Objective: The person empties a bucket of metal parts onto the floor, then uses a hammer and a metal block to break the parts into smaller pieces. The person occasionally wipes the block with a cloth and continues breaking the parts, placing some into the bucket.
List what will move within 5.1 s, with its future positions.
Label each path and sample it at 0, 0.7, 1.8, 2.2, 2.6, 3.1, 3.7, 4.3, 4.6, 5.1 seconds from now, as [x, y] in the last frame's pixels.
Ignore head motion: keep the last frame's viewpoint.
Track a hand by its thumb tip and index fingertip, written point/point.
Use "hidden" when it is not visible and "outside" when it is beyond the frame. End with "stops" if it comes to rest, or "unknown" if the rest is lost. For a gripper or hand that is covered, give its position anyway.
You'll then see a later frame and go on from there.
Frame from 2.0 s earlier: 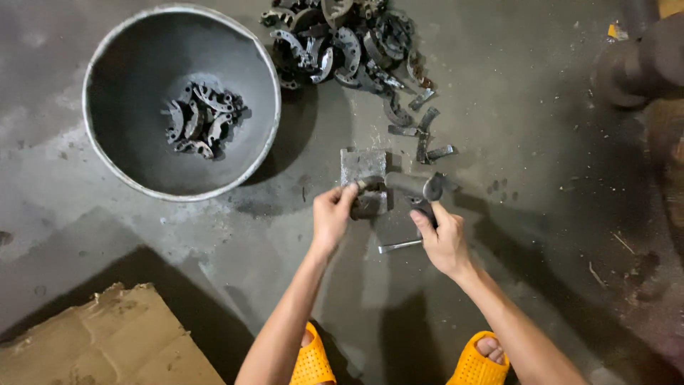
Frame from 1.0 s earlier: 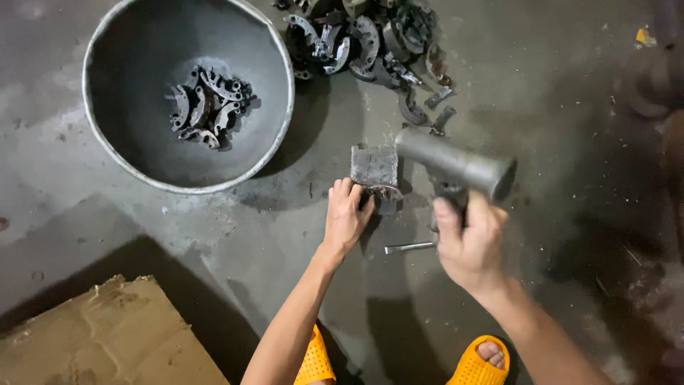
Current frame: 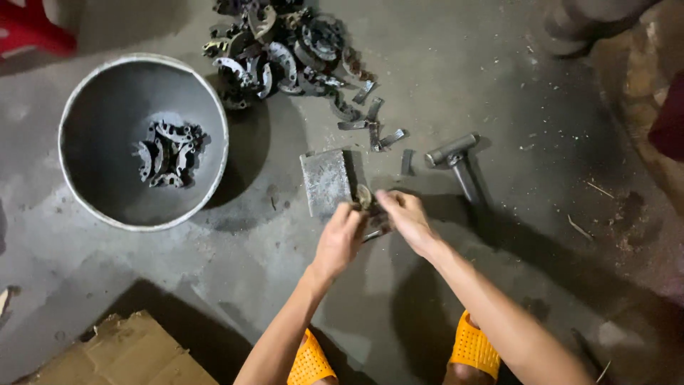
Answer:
metal hammer: [461, 169] [461, 169] [460, 164] [460, 167] [446, 175] [441, 176] [443, 171] [403, 184] [397, 185] [418, 163]
steel chisel: [375, 234] [375, 234] [392, 227] [331, 229] [346, 169] [369, 169] [374, 169] [377, 170] stops
rectangular metal block: [326, 183] [320, 188] [315, 192] stops
left hand: [364, 225]/[365, 215] [333, 228]/[317, 161] [383, 244]/[385, 230] [346, 236]/[343, 223] [360, 175]/[354, 172] [363, 178]/[366, 177] [363, 180]/[370, 177] [360, 183]/[361, 187] [362, 182]/[364, 186] [361, 184]/[366, 183]
right hand: [379, 198]/[377, 207] [359, 224]/[366, 194] [441, 184]/[450, 168] [451, 190]/[466, 174] [437, 192]/[456, 180] [434, 191]/[452, 182] [441, 188]/[452, 179] [409, 192]/[403, 163] [401, 193]/[395, 168] [418, 181]/[421, 157]

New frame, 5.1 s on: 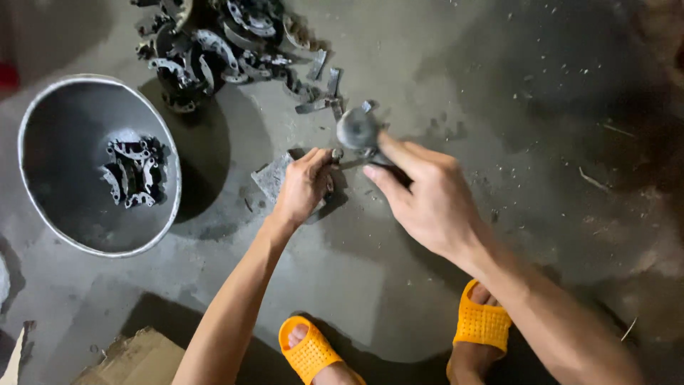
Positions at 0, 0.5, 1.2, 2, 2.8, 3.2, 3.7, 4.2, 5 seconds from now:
metal hammer: [370, 147] [381, 161] [382, 155] [336, 204] [379, 170] [370, 176] [378, 160] [377, 163] [339, 131]
steel chisel: [333, 160] [335, 164] [321, 168] [294, 164] [317, 155] [319, 155] [320, 153] stops
left hand: [331, 167]/[335, 165] [333, 170]/[339, 165] [317, 173]/[325, 164] [312, 160]/[310, 159] [320, 158]/[323, 158] [322, 158]/[322, 159] [325, 156]/[323, 158] [322, 159]/[324, 157] [327, 167]/[324, 162]
right hand: [368, 172]/[369, 141] [373, 180]/[371, 174] [372, 172]/[364, 150] [344, 217]/[334, 189] [376, 186]/[373, 168] [369, 192]/[368, 170] [376, 179]/[372, 156] [376, 180]/[372, 157] [350, 158]/[347, 133]

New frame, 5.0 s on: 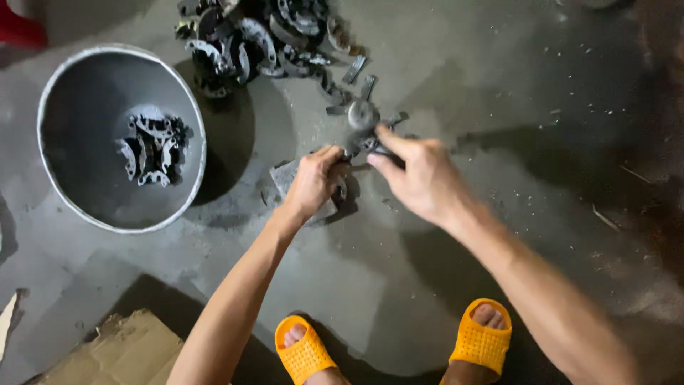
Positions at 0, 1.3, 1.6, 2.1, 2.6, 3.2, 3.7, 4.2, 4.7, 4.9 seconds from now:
metal hammer: [371, 135] [393, 177] [398, 135] [407, 187] [384, 199] [416, 189] [407, 194] [422, 185] [444, 194] [403, 178]
steel chisel: [344, 158] [332, 154] [342, 147] [320, 155] [332, 172] [350, 176] [356, 176] [361, 178] [359, 181] [357, 182]
left hand: [345, 169]/[343, 165] [336, 162]/[333, 161] [339, 160]/[341, 157] [329, 160]/[328, 160] [341, 182]/[342, 175] [351, 182]/[353, 182] [355, 183]/[364, 181] [354, 188]/[360, 186] stops
right hand: [378, 162]/[378, 137] [390, 193]/[394, 172] [382, 145]/[382, 121] [395, 199]/[394, 189] [382, 218]/[387, 197] [412, 204]/[421, 182] [394, 206]/[400, 199] [410, 202]/[412, 189] [419, 203]/[428, 224] [403, 198]/[400, 175]

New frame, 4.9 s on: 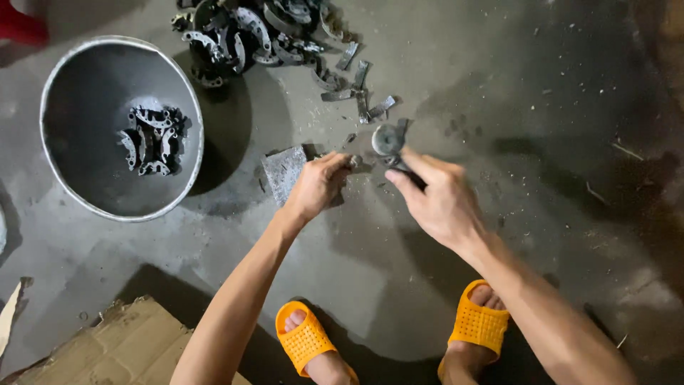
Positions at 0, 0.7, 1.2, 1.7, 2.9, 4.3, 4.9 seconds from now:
metal hammer: [394, 156] [407, 168] [451, 154] [451, 154] [452, 148] [404, 157] [402, 159]
steel chisel: [351, 164] [282, 150] [260, 176] [261, 182] [333, 144] [345, 154] [294, 143]
left hand: [347, 174]/[353, 168] [291, 151]/[291, 148] [267, 172]/[265, 173] [268, 179]/[265, 181] [337, 154]/[337, 151] [344, 164]/[348, 158] [308, 145]/[304, 143]
right hand: [395, 172]/[391, 150] [404, 181]/[410, 150] [347, 203]/[347, 182] [347, 173]/[334, 156] [453, 177]/[474, 148] [391, 175]/[396, 153] [400, 180]/[400, 147]

